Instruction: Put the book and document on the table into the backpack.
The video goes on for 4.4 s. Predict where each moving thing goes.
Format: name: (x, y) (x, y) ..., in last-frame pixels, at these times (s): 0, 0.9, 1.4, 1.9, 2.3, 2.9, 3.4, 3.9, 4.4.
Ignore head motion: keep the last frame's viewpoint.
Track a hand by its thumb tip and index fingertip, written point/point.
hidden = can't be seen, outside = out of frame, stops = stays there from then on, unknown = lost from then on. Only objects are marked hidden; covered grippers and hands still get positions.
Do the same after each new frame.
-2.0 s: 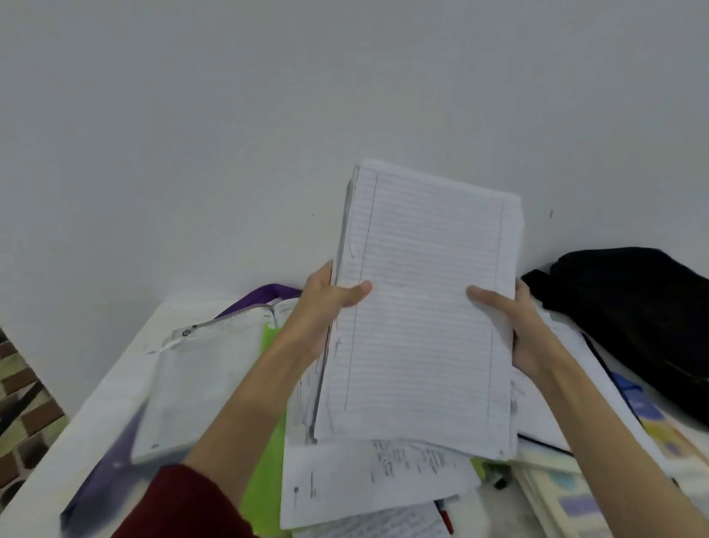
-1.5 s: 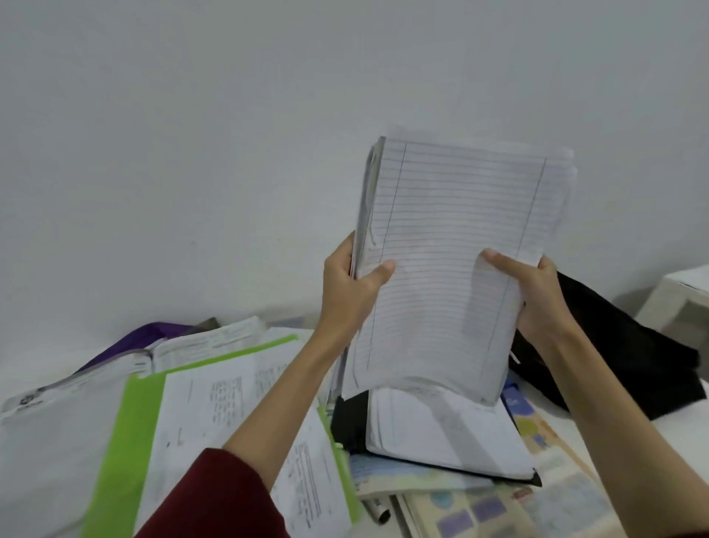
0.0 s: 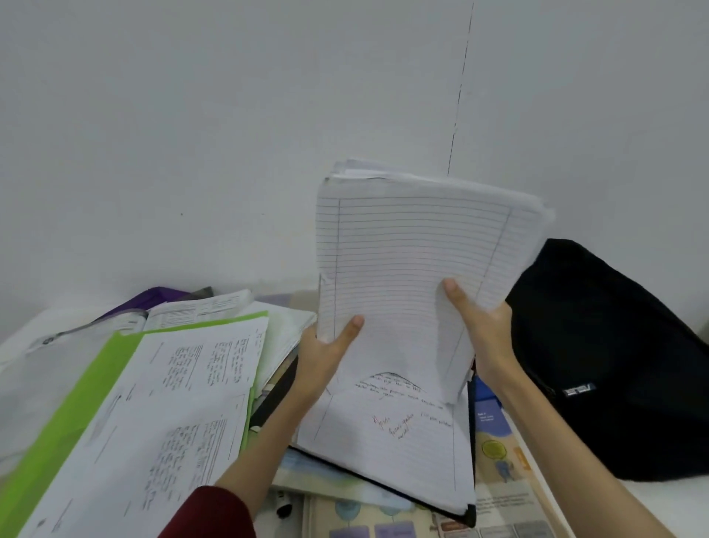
stack of lined paper: (412, 286) (408, 282) (240, 315) (158, 409) (149, 406) (156, 411) (151, 396) (154, 399) (161, 397)
green folder with clear cover: (144, 422) (144, 422) (144, 422) (144, 422) (144, 422) (144, 422) (144, 422) (144, 422) (128, 409)
left hand: (369, 320)/(359, 311) (354, 290)/(344, 279) (196, 296)/(203, 298) (107, 401)/(106, 419) (98, 395)/(99, 403) (113, 402)/(115, 404) (119, 384)/(80, 408) (111, 381)/(114, 382) outside
right hand: (446, 284)/(455, 266) (433, 299)/(451, 280) (304, 288)/(309, 273) (222, 369)/(236, 361) (214, 371)/(235, 366) (222, 371)/(244, 379) (221, 347)/(238, 349) (186, 344)/(216, 317) (41, 431)/(61, 403)

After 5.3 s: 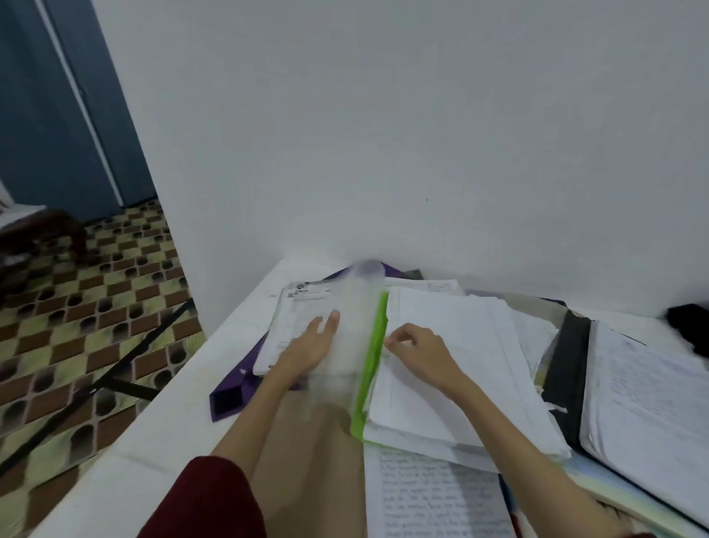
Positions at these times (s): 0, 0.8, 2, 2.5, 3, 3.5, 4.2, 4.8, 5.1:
stack of lined paper: (463, 366) (463, 366) (455, 243) (474, 239) outside outside outside outside outside
green folder with clear cover: (373, 361) (441, 375) (439, 251) (457, 249) (707, 337) outside outside outside outside
black backpack: (692, 327) (692, 327) (692, 327) (692, 327) (692, 327) (692, 327) outside outside outside
left hand: (335, 307)/(323, 315) (421, 329)/(411, 315) (419, 237)/(400, 229) (427, 253)/(411, 248) (664, 313)/(652, 314) outside outside outside outside
right hand: (385, 336)/(389, 344) (515, 316)/(522, 340) (491, 238)/(488, 236) (502, 224)/(506, 236) outside outside outside outside outside

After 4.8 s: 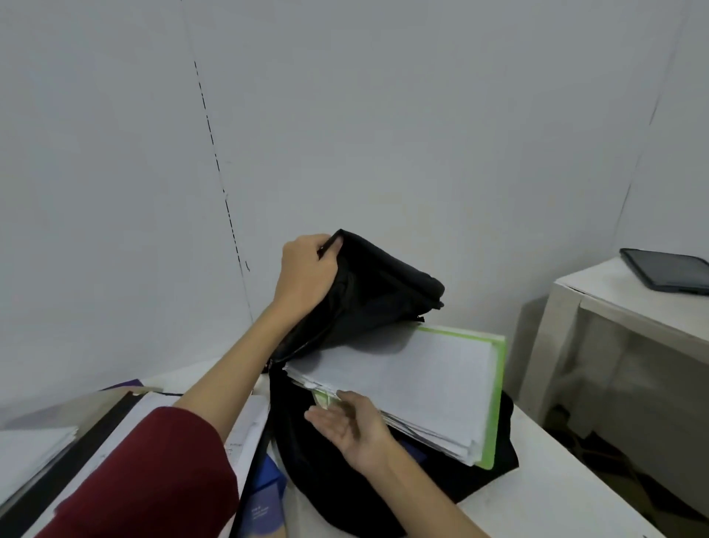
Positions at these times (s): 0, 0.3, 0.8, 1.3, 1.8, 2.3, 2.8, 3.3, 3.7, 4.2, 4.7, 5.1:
stack of lined paper: (412, 383) (400, 383) (394, 383) (385, 375) (369, 366) (371, 365) (368, 363) hidden hidden hidden hidden hidden
green folder with clear cover: (419, 383) (406, 383) (400, 386) (391, 380) (377, 373) (377, 374) (374, 371) hidden hidden hidden hidden hidden
black backpack: (371, 399) (373, 422) (372, 440) (372, 409) (365, 364) (370, 377) (375, 400) (296, 433) hidden hidden hidden hidden
black folder with clear cover: (111, 444) (111, 444) (111, 444) (111, 444) (111, 444) (111, 444) (111, 444) (111, 444) (111, 444) (111, 444) outside outside
folded white printed sheet: (28, 457) (28, 457) (28, 457) (28, 457) (28, 457) (28, 457) (28, 457) (28, 457) (28, 457) (28, 457) outside (106, 452)
left hand: (335, 234)/(319, 260) (351, 236)/(334, 265) (374, 234)/(361, 264) (357, 217)/(344, 250) (356, 221)/(343, 251) (369, 231)/(357, 260) (360, 228)/(359, 243) (353, 403)/(359, 382) (48, 519)/(60, 513) outside outside outside
right hand: (332, 394)/(325, 402) (438, 369)/(434, 375) (454, 378)/(455, 376) (408, 398)/(420, 398) (394, 383)/(396, 394) (404, 383)/(413, 407) (377, 423)/(368, 399) (381, 364)/(383, 365) (237, 443)/(252, 468) outside outside (102, 358)/(86, 398)

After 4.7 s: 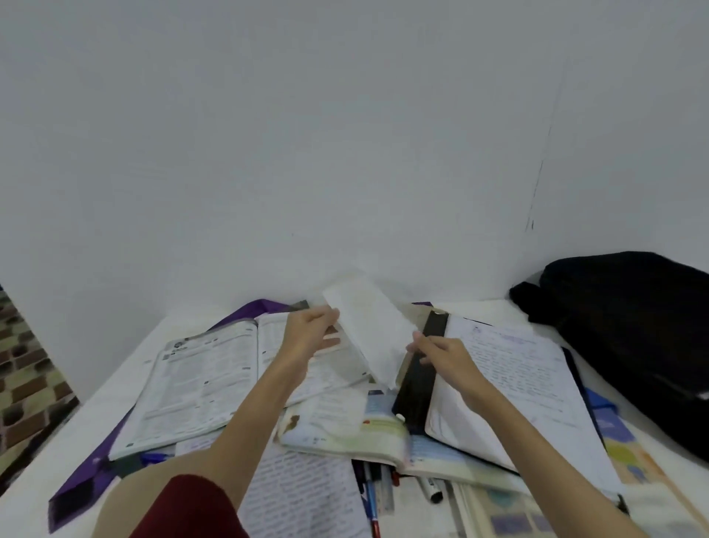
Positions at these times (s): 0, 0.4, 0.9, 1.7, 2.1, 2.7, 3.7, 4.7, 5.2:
black backpack: (631, 333) (631, 333) (631, 333) (631, 333) (631, 333) (631, 333) outside outside outside
black folder with clear cover: (504, 394) (511, 413) (522, 402) (487, 287) (486, 295) outside outside outside outside
folded white printed sheet: (371, 327) (468, 342) (532, 405) (493, 313) (489, 324) outside outside outside (700, 337)
left hand: (338, 311)/(345, 313) (493, 349)/(500, 347) (457, 344)/(441, 344) (435, 286)/(431, 270) (445, 297)/(424, 299) outside/(691, 297) outside outside outside
right hand: (414, 330)/(406, 351) (551, 268)/(503, 296) (612, 405)/(610, 403) (540, 284)/(535, 272) (519, 331)/(518, 312) outside outside outside outside

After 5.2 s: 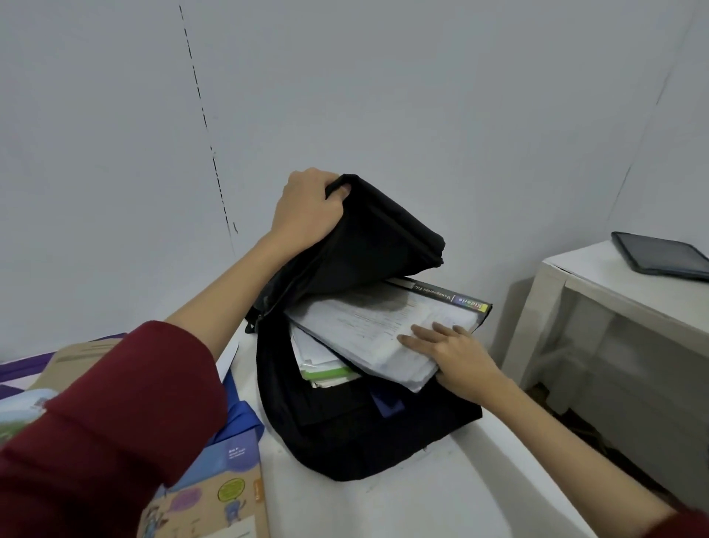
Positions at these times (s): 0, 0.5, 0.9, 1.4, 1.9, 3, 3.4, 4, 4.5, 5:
black backpack: (354, 338) (361, 339) (363, 335) (364, 338) (370, 346) (227, 312) stops
black folder with clear cover: (382, 327) (356, 325) (351, 314) (350, 319) hidden hidden hidden hidden hidden hidden
folded white printed sheet: (360, 325) (336, 315) (332, 309) (338, 310) hidden hidden hidden hidden hidden hidden
left hand: (341, 183)/(327, 205) (334, 181)/(319, 203) (336, 177)/(325, 199) (337, 186)/(326, 207) (299, 343)/(308, 334) outside outside outside outside outside
right hand: (438, 357)/(399, 326) (343, 371)/(338, 329) (338, 356)/(331, 326) (387, 337)/(394, 314) (324, 325)/(326, 329) outside outside outside outside outside

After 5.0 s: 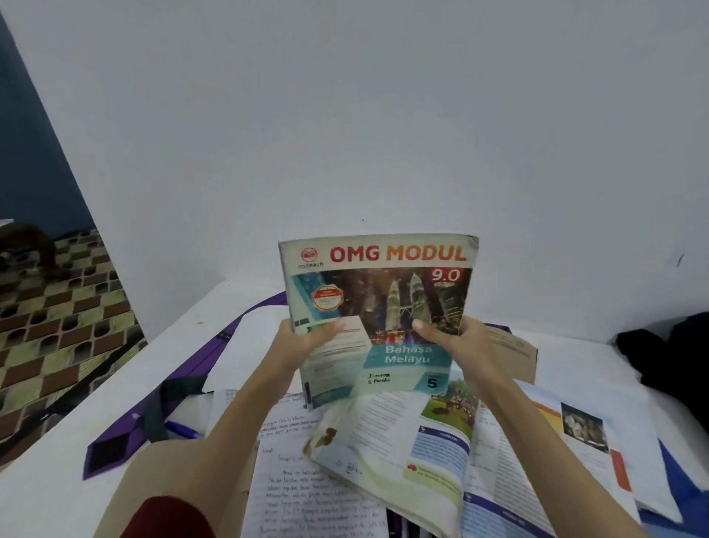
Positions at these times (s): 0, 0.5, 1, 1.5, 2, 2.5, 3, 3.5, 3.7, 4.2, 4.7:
black backpack: (674, 361) (674, 361) (674, 361) outside outside outside outside outside outside outside outside
OMG Modul Bahasa Melayu workbook: (379, 316) (429, 293) outside outside outside outside outside outside outside outside outside
left hand: (354, 323)/(339, 313) (400, 311)/(391, 302) outside outside outside outside outside outside outside outside outside
right hand: (410, 324)/(420, 321) (477, 333)/(468, 331) outside unknown

